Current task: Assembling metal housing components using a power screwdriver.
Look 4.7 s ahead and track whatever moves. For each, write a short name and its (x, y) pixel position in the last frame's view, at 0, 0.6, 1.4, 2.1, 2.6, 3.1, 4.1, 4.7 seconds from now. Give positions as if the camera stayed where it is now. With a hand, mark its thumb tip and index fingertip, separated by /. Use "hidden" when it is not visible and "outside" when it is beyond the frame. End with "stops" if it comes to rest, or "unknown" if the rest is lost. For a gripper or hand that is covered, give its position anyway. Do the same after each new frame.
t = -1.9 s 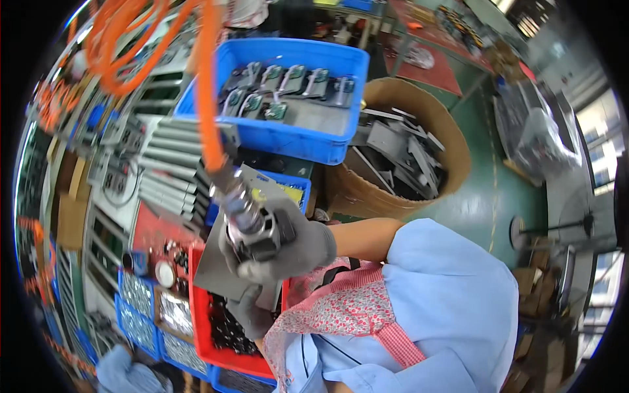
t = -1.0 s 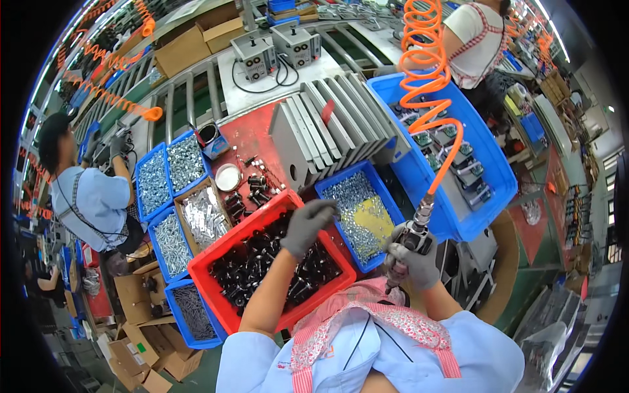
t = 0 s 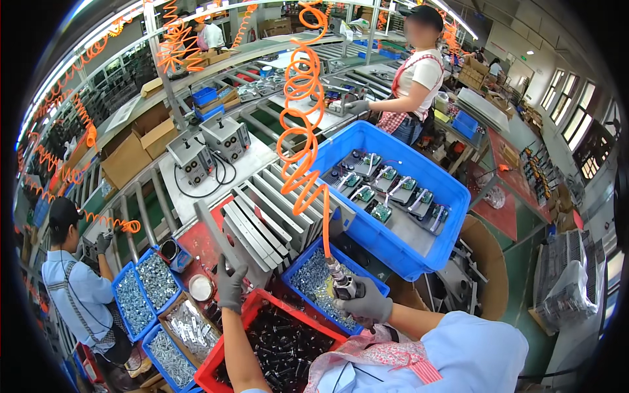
pneumatic screwdriver with orange hose: (345, 286) (339, 281) (372, 308) (377, 313) (375, 313) (365, 316) (355, 317) (359, 317)
gray metal plate with round hole: (217, 239) (324, 279) (325, 327) (325, 329) (321, 333) (310, 340) (311, 355) (320, 353)
black knob with threaded stem: hidden hidden (257, 339) (256, 349) (265, 351) (277, 352) (310, 356) (318, 357)
left hand: (246, 267)/(226, 255) (347, 343)/(329, 310) (275, 342)/(266, 334) (260, 351)/(249, 339) (257, 356)/(258, 337) (288, 356)/(277, 346) (269, 356)/(290, 342) (309, 366)/(309, 351)
right hand: (336, 305)/(337, 295) (336, 293)/(321, 292) (362, 312)/(363, 303) (368, 311)/(367, 302) (367, 312)/(364, 305) (354, 316)/(353, 308) (346, 327)/(347, 318) (346, 327)/(351, 318)

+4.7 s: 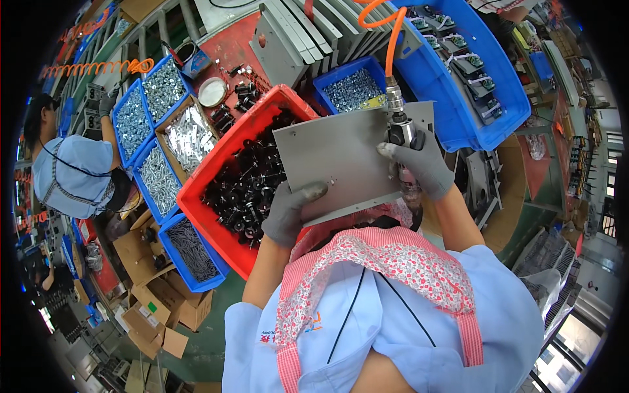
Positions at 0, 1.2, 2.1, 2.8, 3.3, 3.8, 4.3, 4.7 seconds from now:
pneumatic screwdriver with orange hose: (402, 142) (421, 84) (411, 108) (424, 95) (416, 120) (423, 135) (414, 140) (422, 146)
gray metal plate with round hole: (349, 162) (278, 135) (280, 142) (288, 140) (335, 137) (336, 127) stops
black knob with threaded stem: (332, 182) (265, 170) hidden hidden (330, 160) hidden hidden hidden
left hand: (319, 189)/(323, 172) (266, 187)/(265, 174) (272, 184)/(278, 171) (285, 179)/(277, 159) (328, 174)/(319, 159) (332, 172)/(327, 154) stops
right hand: (384, 149)/(392, 142) (407, 79)/(415, 71) (397, 102)/(405, 96) (423, 90)/(425, 80) (403, 121)/(398, 88) (392, 135)/(397, 107) (374, 146)/(386, 115) (381, 146)/(394, 118)

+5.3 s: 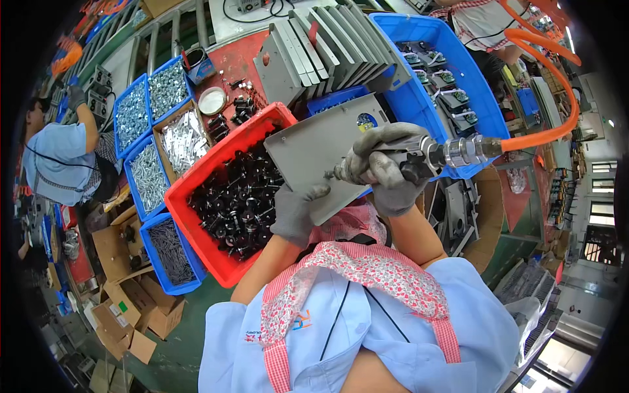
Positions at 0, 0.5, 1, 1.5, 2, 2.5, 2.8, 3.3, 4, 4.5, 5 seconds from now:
pneumatic screwdriver with orange hose: (403, 159) (373, 181) (408, 194) (402, 151) (393, 139) (404, 152) (412, 154) (371, 159) (373, 169) (382, 172) (388, 158)
gray metal plate with round hole: (329, 155) (347, 141) (453, 195) stops
gray metal plate with round hole: (276, 69) (276, 69) (276, 69) (276, 69) (275, 62) (271, 55) (284, 47) (331, 155) (331, 182) (339, 182) (332, 163)
black knob with threaded stem: hidden hidden hidden hidden hidden hidden hidden hidden hidden (251, 172) (279, 178)
left hand: (324, 188)/(319, 174) (318, 184)/(314, 164) (448, 207)/(452, 193) (316, 145)/(323, 140) (301, 73)/(290, 80) (289, 62)/(288, 69) (292, 94)/(286, 96) (318, 201)/(319, 195) (264, 155)/(254, 148) (259, 170)/(252, 168) (276, 170)/(284, 162)
right hand: (370, 156)/(380, 134) (355, 210)/(362, 185) (382, 207)/(397, 182) (384, 156)/(385, 145) (374, 142)/(375, 131) (387, 150)/(391, 139) (397, 153)/(400, 143) (356, 156)/(360, 149) (362, 175)/(364, 168) (370, 176)/(371, 170) (378, 153)/(375, 148)

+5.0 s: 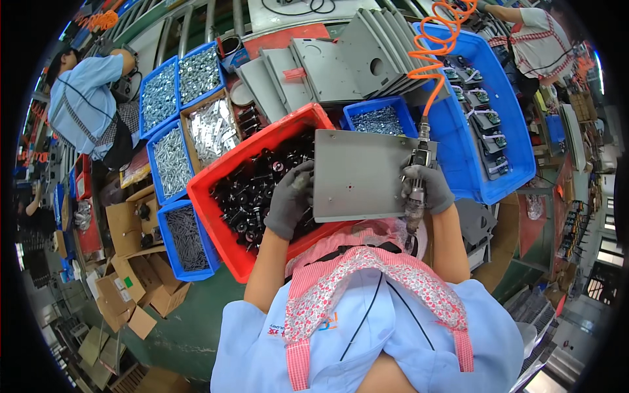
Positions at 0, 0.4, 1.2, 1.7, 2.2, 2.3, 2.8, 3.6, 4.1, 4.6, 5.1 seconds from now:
pneumatic screwdriver with orange hose: (419, 177) (410, 178) (415, 183) (413, 181) (454, 144) (450, 140) (421, 119) (403, 123) (434, 156) (476, 186) (466, 210)
gray metal plate with round hole: (364, 176) (356, 185) (363, 188) (362, 184) (307, 146) (298, 139) (309, 140) (302, 142) (356, 160) (359, 163) (370, 175)
black knob with threaded stem: (308, 183) (341, 195) (345, 201) (346, 201) (276, 184) (270, 181) (282, 179) hidden hidden (351, 183) (357, 191)
left hand: (306, 175)/(314, 167) (306, 179)/(325, 177) (332, 206)/(336, 195) (335, 205)/(337, 193) (274, 198)/(272, 180) (270, 195)/(268, 176) (281, 194)/(278, 179) (290, 184)/(287, 169) (341, 192)/(336, 173) (345, 201)/(339, 181) (354, 211)/(346, 186)
right hand: (410, 171)/(407, 165) (402, 173)/(398, 171) (404, 181)/(402, 176) (401, 175)/(400, 169) (455, 127)/(451, 120) (450, 123)/(451, 119) (408, 113)/(414, 105) (393, 121)/(400, 114) (417, 146)/(426, 133) (464, 181)/(476, 150) (446, 207)/(465, 184)

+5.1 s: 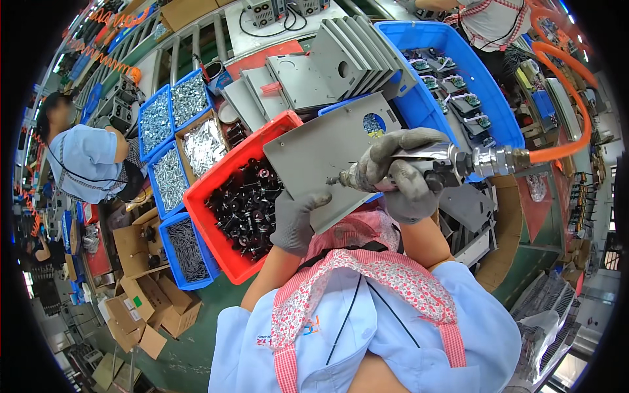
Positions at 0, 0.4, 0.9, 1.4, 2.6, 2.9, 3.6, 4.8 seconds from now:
pneumatic screwdriver with orange hose: (415, 165) (421, 174) (431, 181) (386, 156) (348, 147) (351, 162) (336, 174) (384, 140)
gray metal plate with round hole: (332, 159) (337, 160) (347, 177) (322, 182) (369, 172) (370, 181) (379, 195) (356, 189)
black knob with threaded stem: (330, 181) (337, 186) (344, 193) (313, 196) hidden hidden hidden hidden
left hand: (326, 198)/(319, 177) (329, 199)/(323, 180) (332, 200)/(330, 183) (304, 204)/(307, 192) (330, 216)/(337, 191) (336, 226)/(342, 212) (345, 228)/(352, 217) (341, 213)/(347, 195)
right hand: (393, 166)/(406, 139) (393, 174)/(406, 147) (405, 173)/(413, 153) (380, 134)/(377, 133) (377, 117)/(342, 120) (373, 140)/(346, 134) (337, 189)/(348, 164) (378, 153)/(398, 120)

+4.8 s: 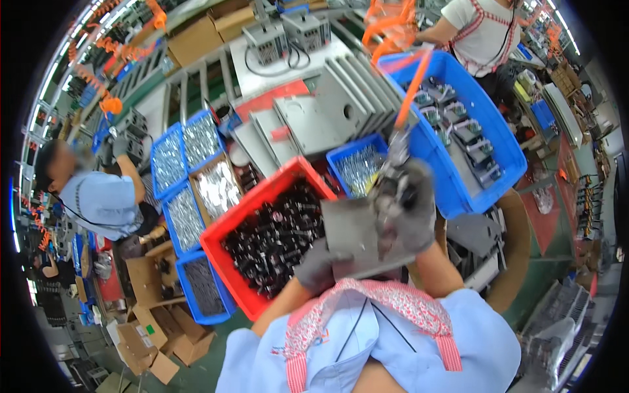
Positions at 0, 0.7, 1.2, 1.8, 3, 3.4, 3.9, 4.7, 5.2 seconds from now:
pneumatic screwdriver with orange hose: (390, 192) (413, 200) (400, 209) (395, 204) (378, 196) (390, 211) (381, 214) (404, 201) (403, 205)
gray metal plate with round hole: (366, 234) (342, 205) (345, 208) (339, 204) (353, 218) (348, 204) (346, 206) stops
left hand: (352, 257)/(358, 238) (332, 242)/(334, 228) (333, 241)/(336, 227) (333, 238)/(334, 225) (351, 244)/(355, 227) (349, 244)/(348, 225) (348, 241)/(346, 225) (340, 238)/(341, 223) (342, 242)/(342, 224)
right hand: (385, 204)/(403, 172) (386, 205)/(392, 175) (375, 216)/(381, 188) (374, 212)/(377, 183) (397, 223)/(375, 160) (439, 194)/(386, 171) (422, 190)/(370, 181) (373, 206)/(378, 182) (366, 213)/(366, 192)

